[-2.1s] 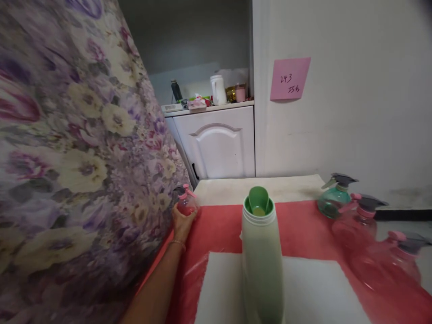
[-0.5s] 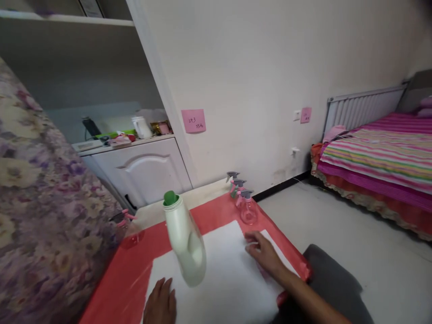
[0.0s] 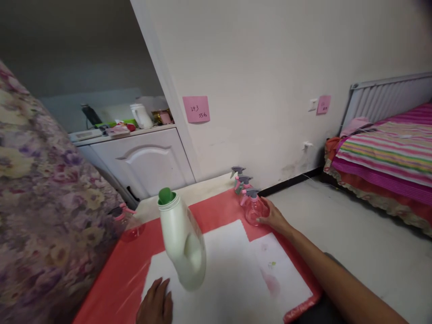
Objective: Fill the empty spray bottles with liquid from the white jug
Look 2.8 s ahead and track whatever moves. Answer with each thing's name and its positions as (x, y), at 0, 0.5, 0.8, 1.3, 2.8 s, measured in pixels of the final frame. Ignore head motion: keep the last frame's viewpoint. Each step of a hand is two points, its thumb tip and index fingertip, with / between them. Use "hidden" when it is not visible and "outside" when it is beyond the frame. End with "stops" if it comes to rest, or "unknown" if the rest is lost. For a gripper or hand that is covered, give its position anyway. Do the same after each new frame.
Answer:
clear pink spray bottle body: (256, 211) (256, 210) (256, 221) (232, 308) (232, 320)
grey and pink spray head with tube: (251, 193) (253, 195) (258, 199) (220, 285) (221, 287)
left hand: (167, 295)/(168, 281) (168, 295)/(168, 282) (168, 296)/(170, 282) (170, 299)/(171, 282) outside/(216, 290)
right hand: (257, 219)/(260, 197) (255, 220)/(257, 200) (255, 233)/(256, 209) outside/(232, 280) outside/(232, 279)

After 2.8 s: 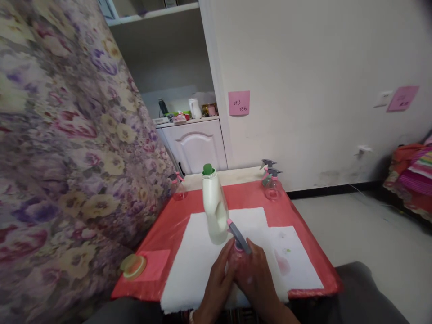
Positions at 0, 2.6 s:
grey and pink spray head with tube: (238, 237) (229, 245)

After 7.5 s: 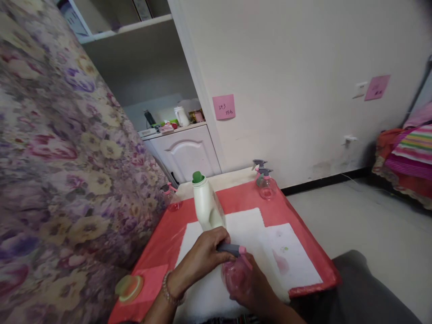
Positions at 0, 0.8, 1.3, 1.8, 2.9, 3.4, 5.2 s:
clear pink spray bottle body: (236, 276) (237, 290) (238, 301) (242, 294) (241, 283) (243, 277) hidden
grey and pink spray head with tube: (232, 249) (230, 247) (231, 250) (230, 245) (189, 241) (175, 248) hidden
left hand: (234, 256)/(227, 252) (211, 237)/(221, 240) (234, 268)/(238, 262) (235, 263)/(237, 254) (198, 254)/(193, 240) (189, 256)/(184, 246) unknown

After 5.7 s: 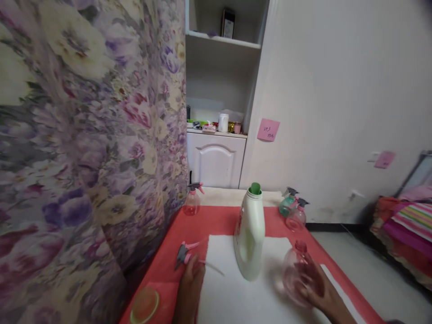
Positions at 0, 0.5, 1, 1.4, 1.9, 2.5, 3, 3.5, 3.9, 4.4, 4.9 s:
clear pink spray bottle body: (301, 275) (293, 204) (281, 189) (279, 185) (278, 184) (277, 182) (277, 181) stops
left hand: (204, 264)/(199, 255) (209, 263)/(206, 260) stops
right hand: (302, 282)/(304, 255) (291, 214)/(295, 191) (287, 199)/(280, 177) (286, 195)/(277, 174) (285, 194)/(275, 173) (285, 193)/(274, 172) (285, 192)/(273, 171) (285, 190)/(273, 171) (286, 189)/(272, 170) (286, 188)/(272, 170) (288, 183)/(270, 169)

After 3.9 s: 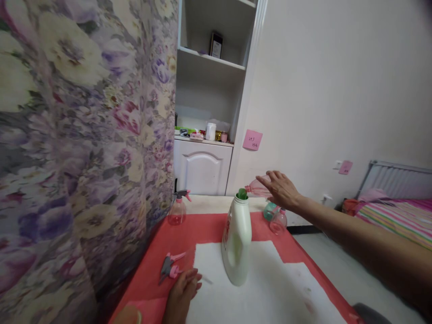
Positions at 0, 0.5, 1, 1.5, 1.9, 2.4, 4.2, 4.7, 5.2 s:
clear pink spray bottle body: (261, 187) (260, 187) (259, 187) (258, 185) (256, 183) (250, 183) (272, 322) stops
grey and pink spray head with tube: (169, 266) (169, 266) (169, 266) (169, 266) (169, 266) (169, 266) hidden (180, 262) (190, 259)
right hand: (269, 195)/(257, 178) (270, 194)/(257, 177) (271, 189)/(256, 177) (270, 185)/(254, 176) (262, 183)/(248, 176) (253, 184)/(244, 180) outside/(273, 295) outside/(268, 295) outside/(267, 293)

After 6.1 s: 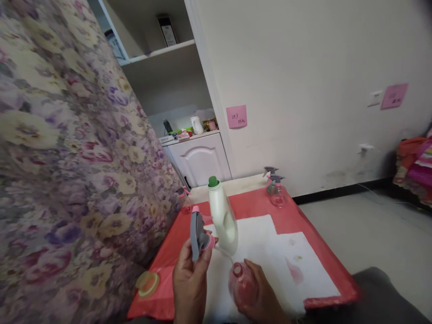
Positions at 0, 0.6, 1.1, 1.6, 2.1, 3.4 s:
grey and pink spray head with tube: (199, 235) (228, 258) (231, 257) (233, 264) (231, 263) (234, 255)
left hand: (208, 249)/(200, 235) (237, 272)/(232, 261) (239, 272)/(235, 261) (241, 272)/(238, 265) (240, 277)/(237, 263) (243, 272)/(243, 255)
right hand: (246, 309)/(246, 263) (244, 309)/(245, 263) (246, 310)/(246, 263) (242, 307)/(246, 263) (242, 307)/(245, 263) (248, 280)/(244, 259)

